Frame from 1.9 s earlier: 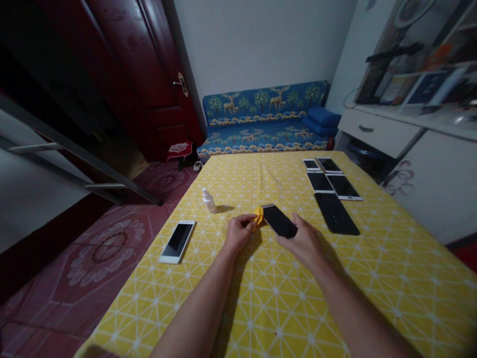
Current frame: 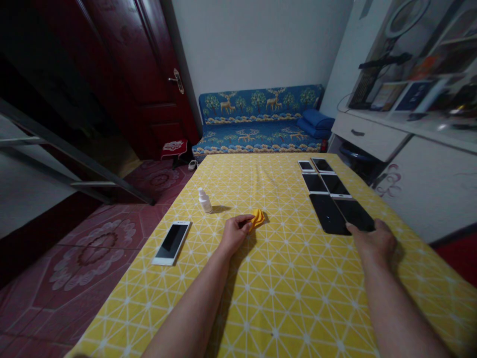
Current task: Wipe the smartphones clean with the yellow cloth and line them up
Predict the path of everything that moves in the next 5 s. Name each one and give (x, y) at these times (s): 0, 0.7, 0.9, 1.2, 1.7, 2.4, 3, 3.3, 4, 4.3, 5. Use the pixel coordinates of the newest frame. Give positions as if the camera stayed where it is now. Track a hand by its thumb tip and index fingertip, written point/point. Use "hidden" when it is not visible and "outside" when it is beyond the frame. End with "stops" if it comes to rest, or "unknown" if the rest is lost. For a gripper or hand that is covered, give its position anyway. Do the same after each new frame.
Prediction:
yellow cloth: (258, 218) (256, 217) (257, 219) (265, 229) (267, 230) (265, 230) (265, 230) (276, 218) (273, 222) (276, 226) (243, 212)
white smartphone: (172, 242) (172, 242) (172, 242) (172, 242) (172, 242) (177, 236) (192, 237) (236, 237) (278, 245) stops
left hand: (253, 224)/(255, 217) (251, 222)/(254, 216) (253, 224)/(255, 217) (259, 227)/(262, 222) (242, 217)/(246, 214) (192, 237)/(181, 224) (200, 237)/(190, 228) (248, 238)/(237, 229) (264, 235)/(265, 212) (273, 233)/(275, 224) (242, 210)/(242, 212)
right hand: (349, 222)/(364, 220) (275, 231)/(287, 207) (265, 235)/(274, 211) (269, 229)/(269, 215) (277, 225)/(279, 223) (276, 224)/(275, 222) (275, 224)/(273, 221) (286, 217)/(287, 216) (284, 217)/(285, 217) (281, 220)/(281, 219) (283, 268)/(271, 220)

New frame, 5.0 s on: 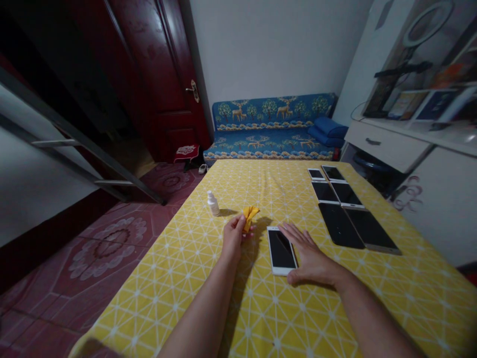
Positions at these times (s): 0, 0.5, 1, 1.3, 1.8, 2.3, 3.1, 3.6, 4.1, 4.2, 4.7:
yellow cloth: (250, 217) (248, 216) (270, 228) (269, 226) (273, 225) (267, 223) (265, 226) (279, 237) (279, 236) (279, 235) (268, 228)
white smartphone: (282, 250) (275, 247) (274, 249) (275, 250) (276, 249) (273, 248) (272, 246) (281, 234) (282, 233) (282, 234) (274, 246)
left hand: (249, 214)/(249, 217) (251, 219)/(247, 216) (265, 237)/(276, 236) (264, 236)/(277, 235) (268, 240)/(284, 236) (262, 239)/(276, 235) (259, 242)/(273, 238) (278, 254)/(282, 261) (276, 254)/(284, 257) (276, 255)/(284, 255) (261, 246)/(275, 242)
right hand: (288, 277)/(278, 227) (274, 274)/(275, 225) (274, 275)/(276, 221) (274, 276)/(276, 221) (275, 277)/(278, 220) (273, 276)/(277, 220) (271, 271)/(278, 221) (277, 250)/(292, 215) (284, 253)/(291, 213) (283, 255)/(290, 214) (278, 271)/(277, 220)

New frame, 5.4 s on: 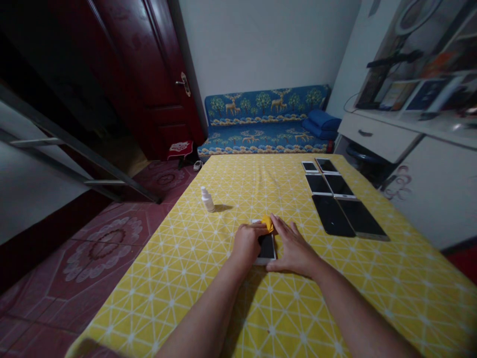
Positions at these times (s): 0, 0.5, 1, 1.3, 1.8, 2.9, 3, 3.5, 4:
yellow cloth: (268, 224) (281, 236) (280, 232) (280, 229) (266, 218) (270, 225) (271, 226) (269, 223) (265, 220)
white smartphone: (265, 243) (271, 226) (272, 228) (270, 233) (267, 240) (278, 225) (279, 224) (281, 224) (282, 230)
left hand: (256, 240)/(276, 236) (273, 251)/(284, 249) unknown
right hand: (268, 267)/(271, 213) (272, 248)/(280, 207) (275, 252)/(279, 207) (274, 257)/(277, 208) (272, 263)/(273, 211) (274, 241)/(288, 206) (275, 238)/(291, 205) (284, 236)/(293, 208) (293, 235)/(294, 210)

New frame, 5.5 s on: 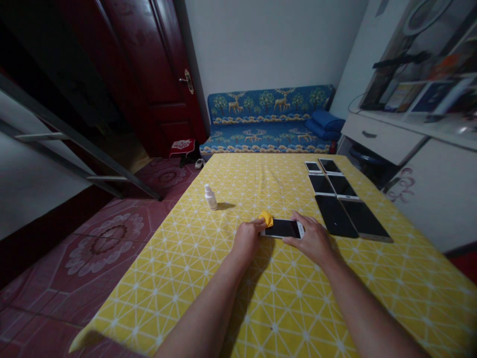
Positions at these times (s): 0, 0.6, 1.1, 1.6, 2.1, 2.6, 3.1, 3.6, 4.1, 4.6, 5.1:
white smartphone: (282, 229) (286, 227) (280, 231) (283, 225) (285, 221) (280, 224) (266, 227) (269, 221) (273, 216) stops
left hand: (258, 236)/(276, 227) (258, 237)/(275, 225) (256, 233)/(270, 221) (252, 235)/(267, 220) (260, 235)/(277, 226) (256, 232)/(270, 222) (251, 229)/(264, 216) (254, 233)/(267, 222) (262, 239)/(275, 234) (260, 236)/(273, 229) (258, 232)/(267, 224)
right hand: (287, 235)/(290, 213) (286, 235)/(289, 212) (286, 238)/(285, 215) (282, 231)/(287, 213) (283, 228)/(289, 214) (280, 233)/(283, 221) (272, 244)/(270, 230) (275, 237)/(275, 222) (280, 230)/(279, 218) (278, 231)/(277, 218) (278, 232)/(272, 223)

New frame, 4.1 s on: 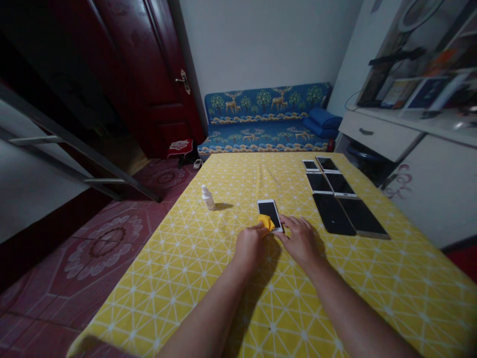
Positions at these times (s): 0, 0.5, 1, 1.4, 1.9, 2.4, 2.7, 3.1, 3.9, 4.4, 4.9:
yellow cloth: (266, 223) (265, 219) (261, 218) (263, 223) (274, 229) (278, 233) (276, 238) (288, 233) (288, 228) stops
white smartphone: (271, 216) (270, 215) (268, 217) (269, 217) (270, 216) (269, 215) (269, 215) (267, 218) (265, 226) (264, 226) (261, 226)
left hand: (260, 239)/(273, 234) (258, 235)/(271, 229) (256, 232)/(265, 224) (259, 232)/(266, 229) (270, 238)/(280, 240) (264, 226)/(274, 227) (261, 234)/(272, 219) (263, 234)/(270, 223) (264, 235)/(269, 217) (266, 237)/(267, 217) (269, 235)/(260, 217)
right hand: (278, 229)/(276, 217) (277, 230)/(275, 217) (276, 231)/(270, 222) (277, 229)/(275, 217) (285, 226)/(275, 215) (277, 230)/(275, 220) (275, 236)/(270, 224) (288, 228)/(285, 222) stops

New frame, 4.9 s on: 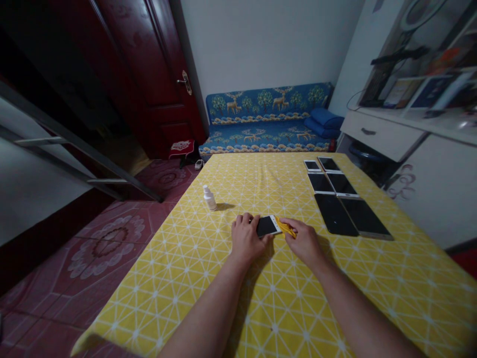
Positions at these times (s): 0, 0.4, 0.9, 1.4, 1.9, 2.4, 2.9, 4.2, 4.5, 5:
yellow cloth: (286, 229) (285, 229) (285, 229) (285, 228) (283, 231) (283, 234) (284, 234) (280, 227) (274, 227) (272, 242)
white smartphone: (262, 227) (261, 229) (266, 250) (269, 248) (270, 234) (259, 226) stops
left hand: (271, 235)/(261, 217) (276, 237)/(263, 220) (264, 276)/(280, 238) (268, 275)/(275, 224) (278, 260)/(265, 215) (274, 240)/(252, 212) (261, 247)/(254, 217) (262, 243)/(252, 211) (263, 242)/(251, 211) (264, 242)/(253, 215)
right hand: (289, 232)/(278, 220) (286, 231)/(276, 223) (284, 229)/(277, 223) (284, 229)/(278, 222) (283, 232)/(275, 225) (284, 235)/(275, 229) (283, 234)/(275, 229) (284, 231)/(273, 228) (285, 233)/(272, 233) (283, 240)/(277, 247)

